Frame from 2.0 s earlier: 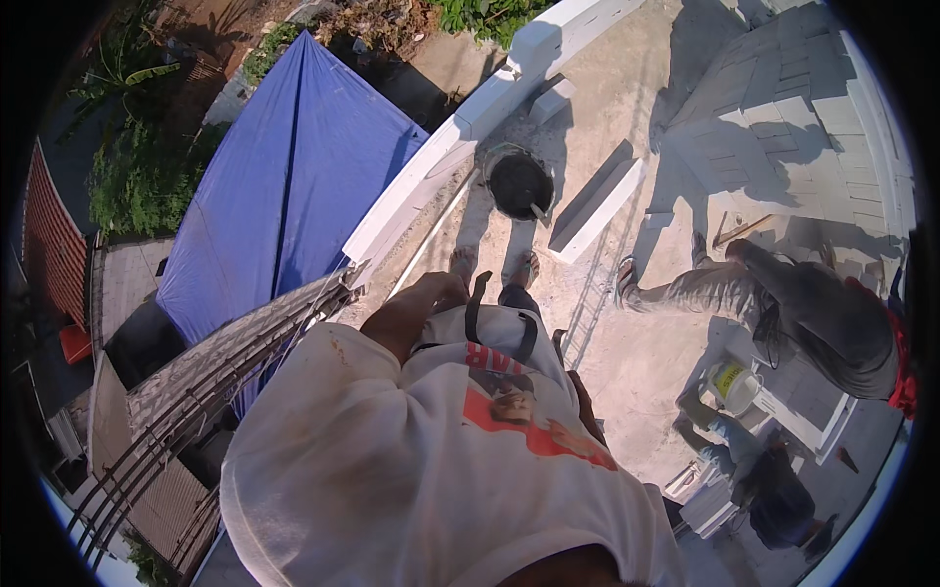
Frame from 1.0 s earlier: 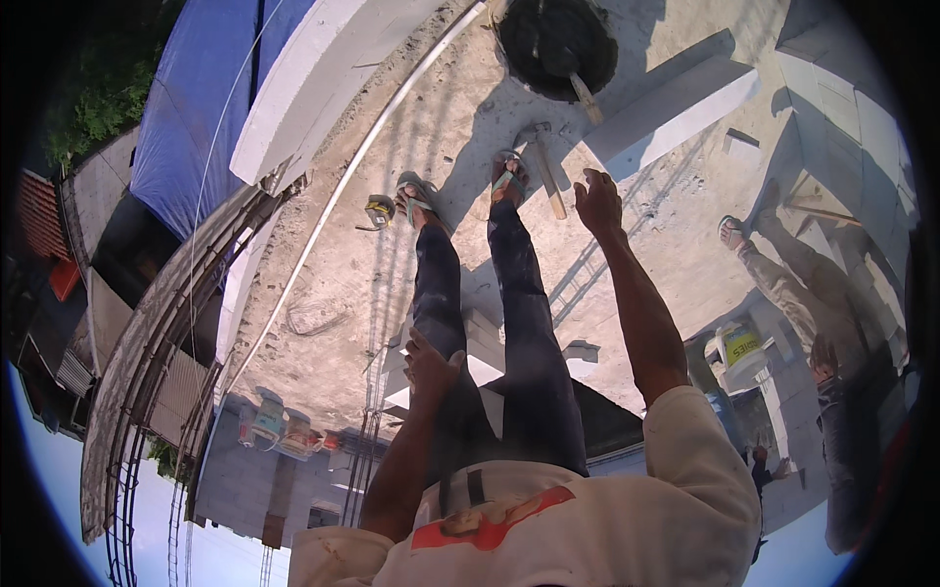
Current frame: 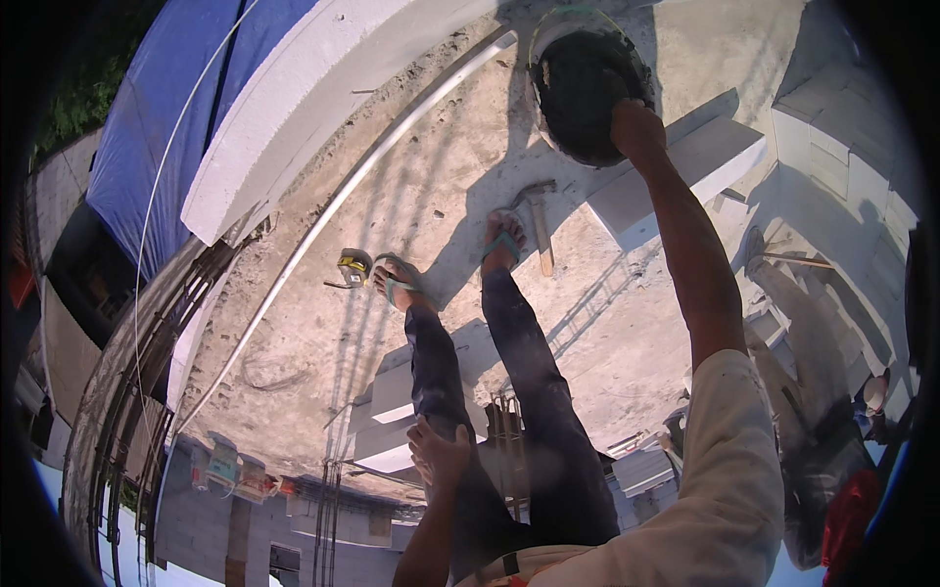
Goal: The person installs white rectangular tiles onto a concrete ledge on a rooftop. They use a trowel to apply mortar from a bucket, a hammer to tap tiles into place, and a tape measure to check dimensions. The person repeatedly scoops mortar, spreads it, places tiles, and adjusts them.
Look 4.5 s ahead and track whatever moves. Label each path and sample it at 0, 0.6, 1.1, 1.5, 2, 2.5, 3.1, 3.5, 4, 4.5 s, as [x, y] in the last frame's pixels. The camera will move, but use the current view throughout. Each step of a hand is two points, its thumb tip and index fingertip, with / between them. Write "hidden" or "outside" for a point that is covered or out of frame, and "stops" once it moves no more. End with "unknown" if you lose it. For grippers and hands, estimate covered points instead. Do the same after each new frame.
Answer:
pointed mortar trowel: [617, 97] [575, 119] [564, 127] [351, 233] [279, 197] [285, 219] [295, 201] [292, 201] [589, 142] [590, 132]
left hand: [460, 429]/[419, 418] [459, 432]/[417, 421] [447, 432]/[412, 424] [449, 429]/[424, 422] [455, 428]/[434, 422] [455, 428]/[431, 421] [452, 426]/[429, 419] [450, 426]/[426, 420] [456, 409]/[436, 409] [421, 399]/[426, 415]
right hand: [620, 118]/[625, 117] [595, 148]/[598, 136] [574, 173]/[585, 170] [369, 281]/[379, 270] [272, 226]/[282, 235] [295, 261]/[299, 271] [288, 242]/[301, 248] [286, 253]/[297, 261] [589, 176]/[595, 178] [637, 301]/[649, 276]

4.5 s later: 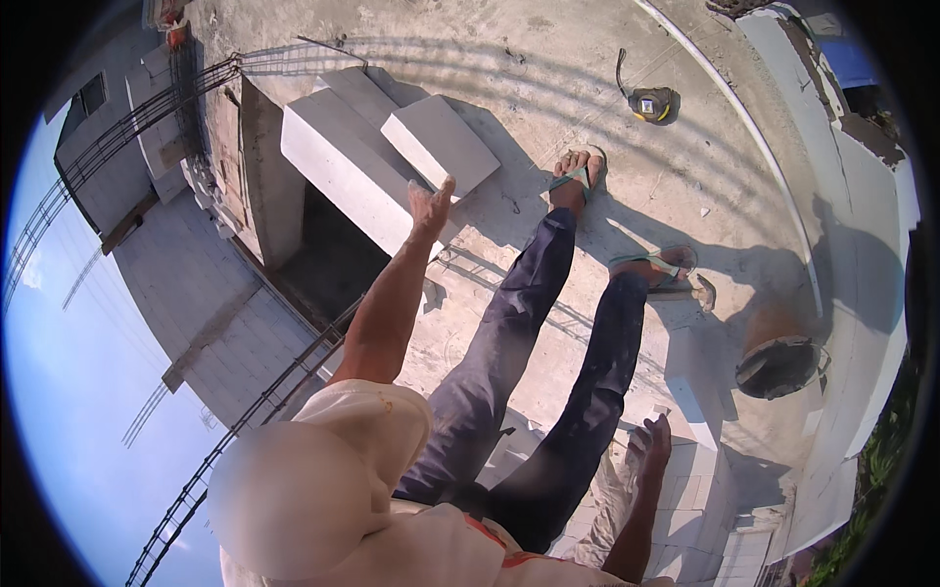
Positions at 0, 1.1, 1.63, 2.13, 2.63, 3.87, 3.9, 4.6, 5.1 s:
short white block: [438, 147] [626, 336] [823, 318] [745, 97] [546, 43] [556, 67] stops
left hand: [454, 179]/[416, 182] [508, 365]/[572, 277] [616, 369]/[627, 301] [581, 353]/[574, 308] [545, 348]/[539, 304] [580, 286]/[582, 255] [584, 286]/[587, 255] [607, 266]/[618, 206] [567, 306]/[567, 259]
right hand: [658, 423]/[661, 414] [637, 428]/[707, 334] [787, 387]/[872, 338] [747, 157]/[797, 120] [523, 77]/[577, 57] [594, 369]/[608, 367] [595, 371]/[609, 368] [729, 418]/[725, 412] [819, 405]/[794, 408]

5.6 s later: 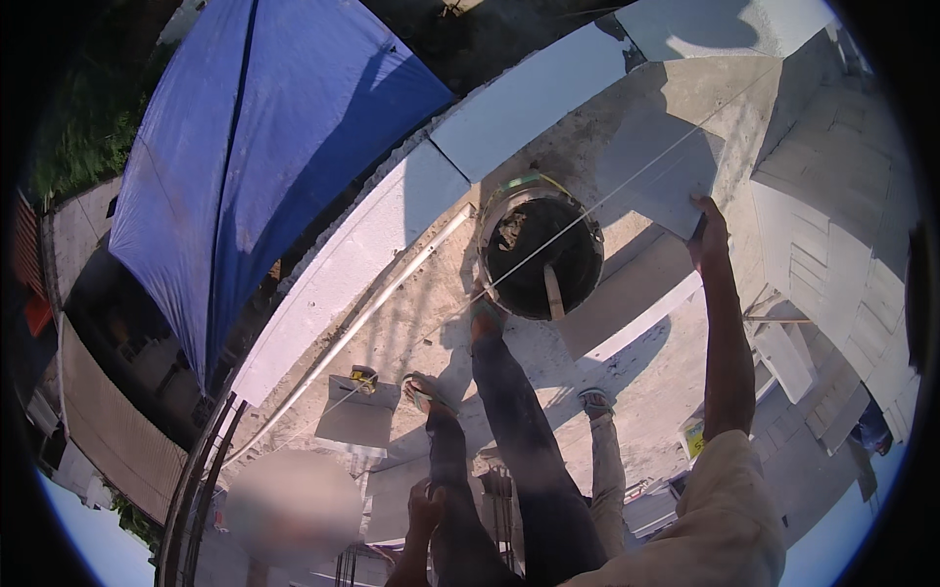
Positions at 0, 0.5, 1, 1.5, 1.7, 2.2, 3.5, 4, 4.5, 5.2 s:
claw hammer with wooden handle: [511, 346] [511, 346] [511, 346] [511, 346] [511, 346] [511, 346] [511, 346] [511, 346] [511, 346] [521, 369]
short white block: [661, 169] [503, 466] [361, 494] [247, 434] [246, 420] [246, 429] [253, 391] [242, 407] stops
left hand: [441, 489]/[428, 479] [428, 420]/[470, 403] [350, 469]/[352, 449] [466, 479]/[441, 469] [459, 478]/[440, 470] [452, 477]/[434, 473] [447, 479]/[436, 473] [451, 479]/[434, 471] [461, 490]/[440, 480] [367, 455]/[362, 447]
right hand: [697, 196]/[686, 184] [555, 501]/[566, 435] [412, 498]/[377, 465] [269, 418]/[231, 402] [259, 401]/[223, 388] [249, 412]/[219, 396] [259, 372]/[237, 349] [300, 417]/[260, 408] [525, 347]/[537, 350] [520, 375]/[524, 370]

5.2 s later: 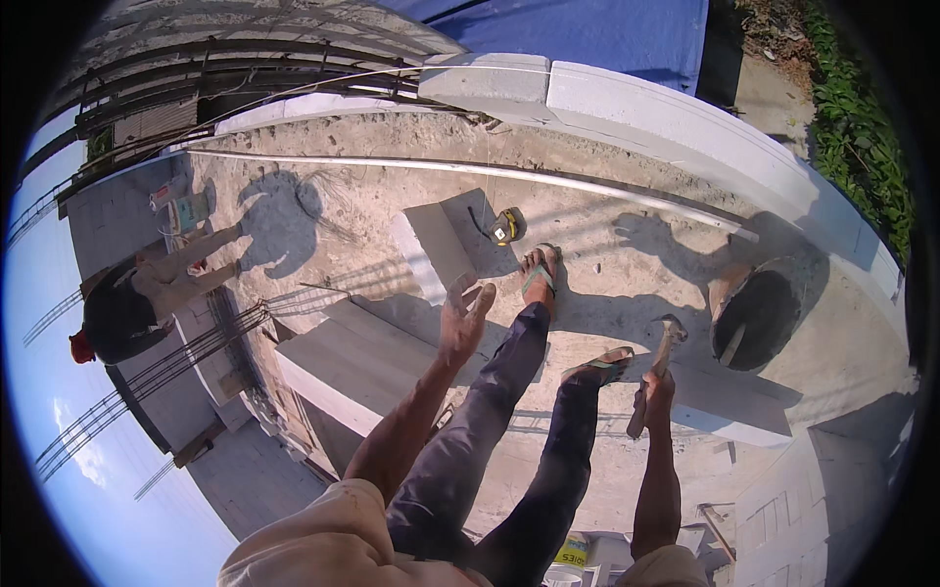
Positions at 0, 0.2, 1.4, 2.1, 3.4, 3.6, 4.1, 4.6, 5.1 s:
claw hammer with wooden handle: [656, 370] [661, 378] [606, 85] [613, 97] [593, 103] [602, 155] [586, 266] stops
yellow and black tape measure: [507, 226] [507, 226] [507, 226] [507, 226] [507, 226] [507, 226] [507, 226] [535, 251] [555, 340]
left hand: [494, 288]/[468, 275] [474, 159]/[444, 166] [506, 76]/[491, 75] [506, 80]/[485, 75] [503, 84]/[471, 79] [502, 89]/[464, 87] [536, 253]/[501, 219] [542, 267]/[530, 241] [570, 355]/[574, 345]
right hand: [647, 373]/[650, 373] [651, 394]/[657, 389] [641, 126]/[609, 76] [636, 133]/[616, 91] [626, 134]/[585, 89] [614, 196]/[589, 140] [586, 340]/[599, 309] [596, 375]/[604, 363] [573, 354]/[569, 353]

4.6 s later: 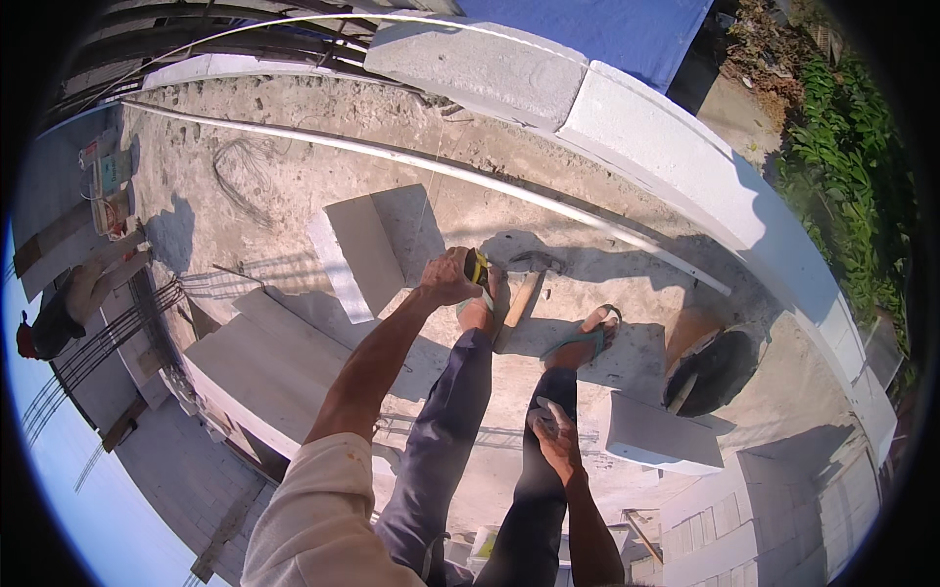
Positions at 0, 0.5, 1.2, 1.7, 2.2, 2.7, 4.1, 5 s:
yellow and black tape measure: [473, 269] [503, 410] [493, 278] [483, 208] [346, 80] [367, 77] [315, 213] [329, 324]
left hand: [479, 289]/[468, 255] [518, 428]/[519, 407] [453, 288]/[499, 235] [497, 244]/[534, 186] [339, 117]/[351, 63] [329, 120]/[351, 69] [315, 257]/[316, 190] [361, 318]/[326, 302]
right hand: [532, 416]/[540, 400] [519, 419]/[512, 413] [813, 383]/[809, 377] [813, 317]/[800, 309] [847, 331]/[844, 331] [822, 331]/[830, 334] [826, 365]/[821, 361] [555, 374]/[556, 367]

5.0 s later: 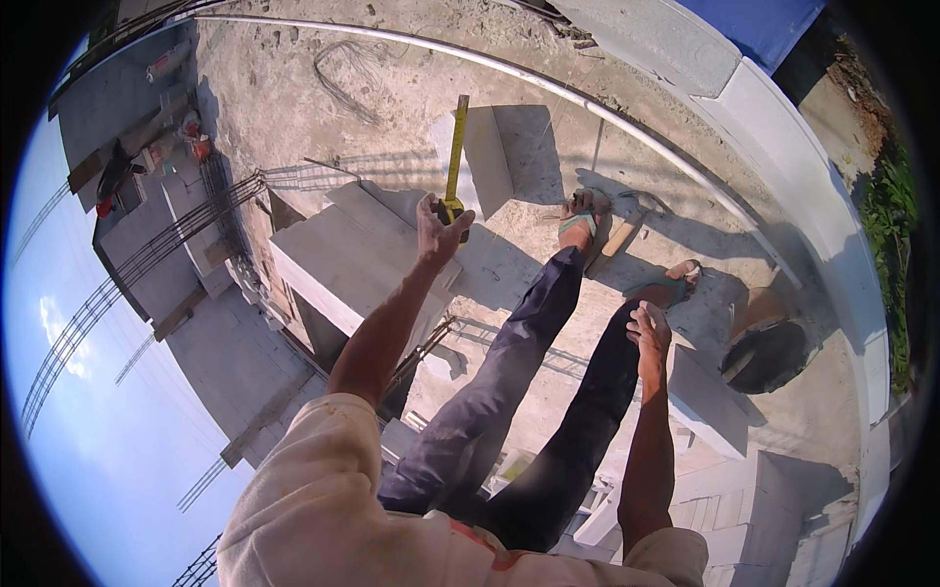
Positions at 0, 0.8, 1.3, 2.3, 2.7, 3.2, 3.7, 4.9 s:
pointed mortar trowel: [739, 365] [746, 364] [747, 361] [851, 418] [822, 369] [781, 324] [752, 351] [805, 282]
yellow and black tape measure: [451, 214] [480, 192] stops
left hand: [479, 215]/[444, 195] [467, 230]/[437, 191] [510, 395]/[495, 339] [563, 311]/[562, 252] [559, 305]/[558, 249] [563, 309]/[564, 258] [566, 316]/[567, 266] [558, 316]/[551, 272]
right hand: [641, 310]/[642, 305] [737, 367]/[740, 375] [731, 368]/[731, 369] [829, 401]/[830, 398] [793, 378]/[803, 385] [745, 360]/[768, 358] [738, 343]/[737, 348] [765, 309]/[784, 310]

